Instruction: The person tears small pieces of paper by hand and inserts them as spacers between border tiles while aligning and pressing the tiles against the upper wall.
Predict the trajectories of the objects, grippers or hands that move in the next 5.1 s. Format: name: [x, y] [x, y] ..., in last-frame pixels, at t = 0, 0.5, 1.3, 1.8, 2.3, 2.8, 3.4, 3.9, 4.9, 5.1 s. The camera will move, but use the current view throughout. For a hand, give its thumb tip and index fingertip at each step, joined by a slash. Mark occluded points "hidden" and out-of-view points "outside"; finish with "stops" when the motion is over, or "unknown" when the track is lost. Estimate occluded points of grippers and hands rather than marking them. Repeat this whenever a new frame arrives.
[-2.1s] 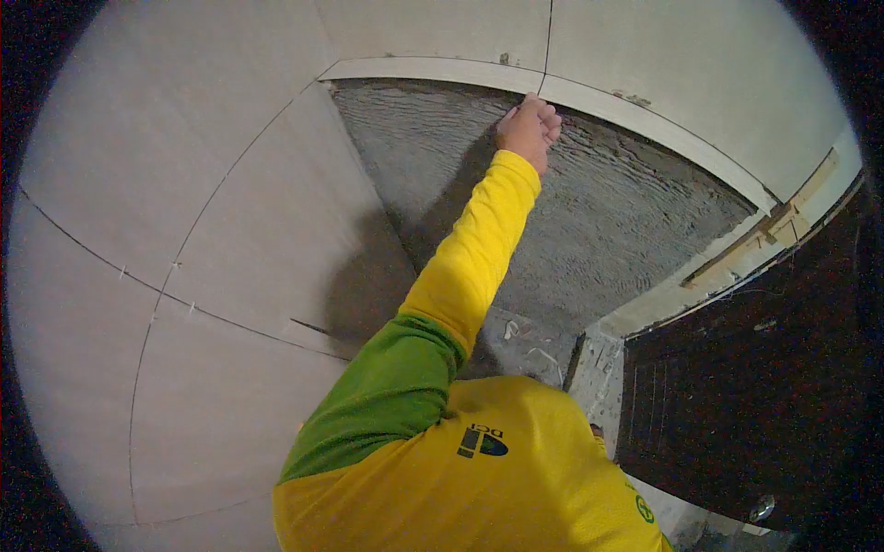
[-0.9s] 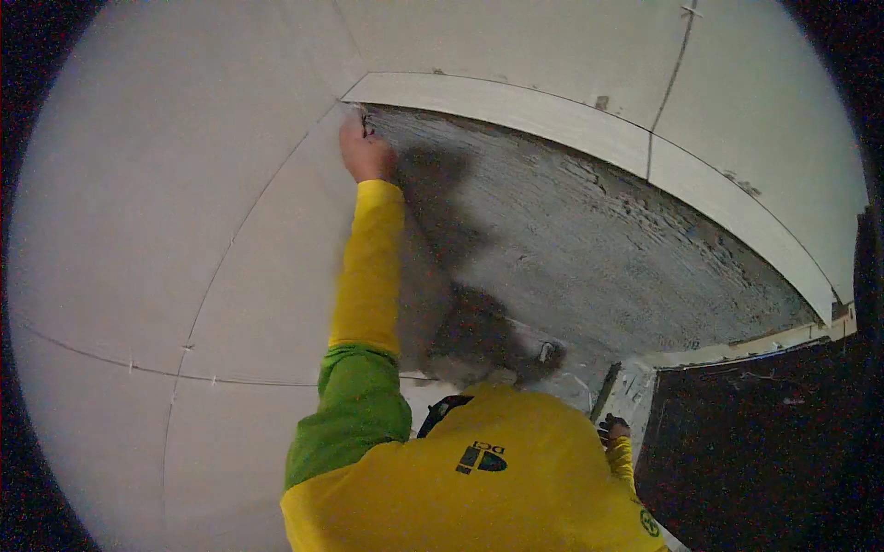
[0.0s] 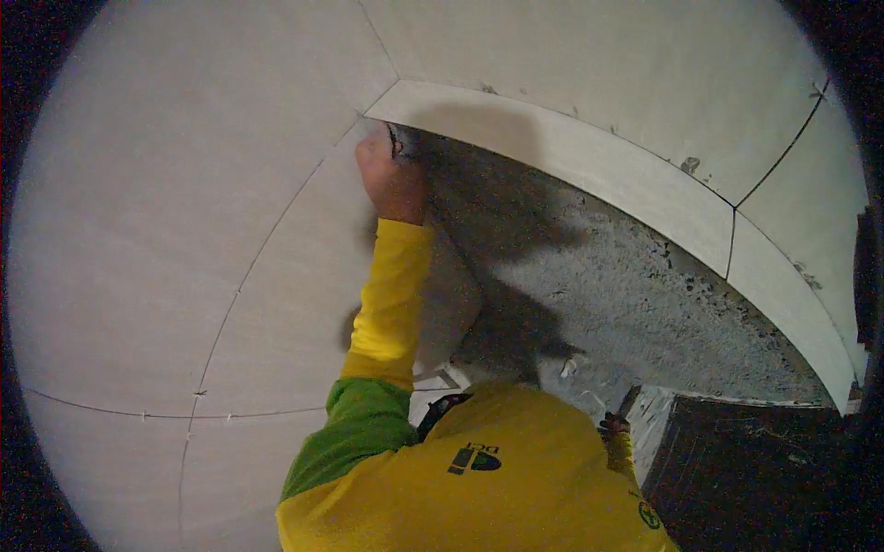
small folded paper scrap: hidden hidden hidden hidden hidden hidden [569, 457] [553, 429] [581, 398] [578, 393]
left hand: [398, 149]/[390, 118] [392, 146]/[386, 128] outside [694, 356]/[698, 331] [609, 382]/[611, 366] [490, 467]/[491, 456] [491, 448]/[490, 438] [483, 439]/[481, 428] [568, 408]/[576, 398] [572, 396]/[576, 390]
right hand: [611, 414]/[609, 418] [607, 437]/[605, 439] [607, 436]/[606, 440] [600, 462]/[595, 465] [608, 467]/[603, 468] [552, 463]/[554, 464] [566, 447]/[569, 451] [554, 435]/[556, 434] [581, 408]/[579, 398] [579, 406]/[577, 397]

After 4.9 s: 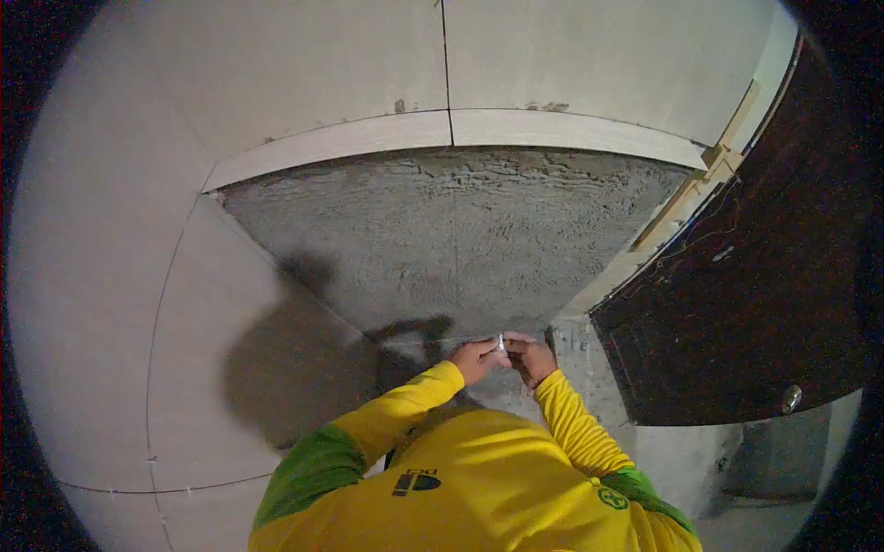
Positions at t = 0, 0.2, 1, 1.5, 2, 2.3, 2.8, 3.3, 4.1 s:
small folded paper scrap: [500, 342] [490, 333] [487, 326] [503, 320] [485, 300] [479, 304] [470, 292] [480, 199] [479, 167]
left hand: [495, 358]/[496, 347] [487, 340]/[488, 334] [483, 329]/[483, 324] [494, 325]/[497, 316] [484, 309]/[485, 300] [475, 296]/[472, 291] [462, 288]/[460, 277] [443, 193]/[429, 173] [454, 151]/[447, 143]
right hand: [506, 349]/[498, 343] [498, 341]/[492, 336] [494, 346]/[492, 332] [509, 323]/[506, 321] [496, 310]/[492, 306] [481, 311]/[483, 306] [472, 301]/[474, 295] [483, 213]/[479, 208] [486, 177]/[484, 168]

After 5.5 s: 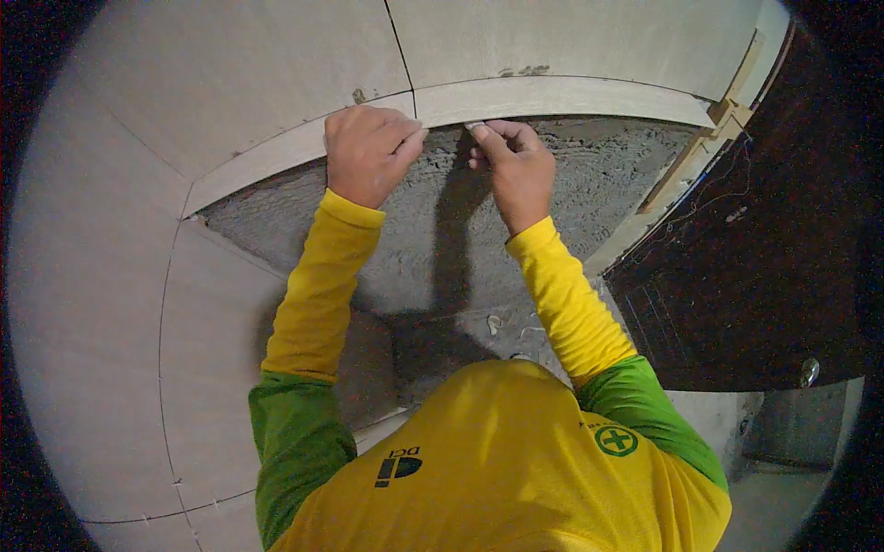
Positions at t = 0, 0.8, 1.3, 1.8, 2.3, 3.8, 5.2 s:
left hand: [418, 134]/[413, 132] [419, 139]/[411, 128] [429, 139]/[419, 112] [431, 136]/[423, 126] [432, 134]/[424, 128] [411, 140]/[401, 113] [411, 134]/[392, 99]
right hand: [483, 128]/[483, 130] [480, 131]/[487, 128] [481, 130]/[488, 126] [482, 133]/[491, 128] [490, 127]/[498, 129] [650, 123]/[654, 94] [685, 127]/[684, 101]

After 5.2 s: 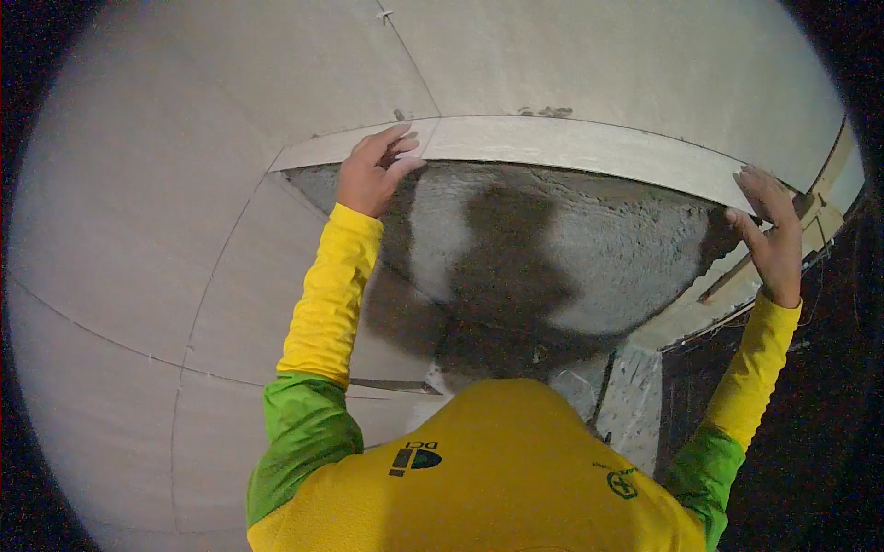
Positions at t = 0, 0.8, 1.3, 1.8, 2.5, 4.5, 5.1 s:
long white border tile strip: [601, 146] [602, 145] [598, 145] [605, 144] [639, 154] [621, 147] [642, 153]
left hand: [416, 161]/[404, 128] [418, 163]/[404, 129] [421, 164]/[403, 125] [420, 164]/[401, 123] [424, 162]/[413, 123] [421, 165]/[424, 158] [422, 163]/[424, 158]
right hand: [737, 214]/[744, 179] [738, 214]/[745, 179] [737, 214]/[745, 179] [755, 221]/[770, 184] [788, 241]/[788, 221] unknown

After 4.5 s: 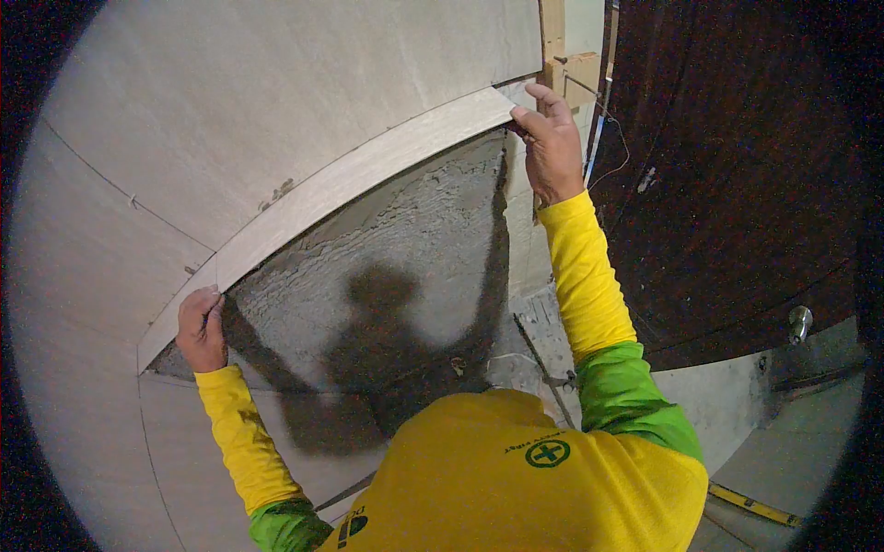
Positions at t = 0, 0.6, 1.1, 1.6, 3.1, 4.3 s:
long white border tile strip: [352, 174] [350, 173] [342, 178] [340, 179] [347, 177] [313, 199]
left hand: [216, 305]/[215, 298] [216, 303]/[215, 298] [216, 303]/[213, 299] [216, 302]/[213, 299] [217, 305]/[214, 299] [216, 310]/[180, 295]

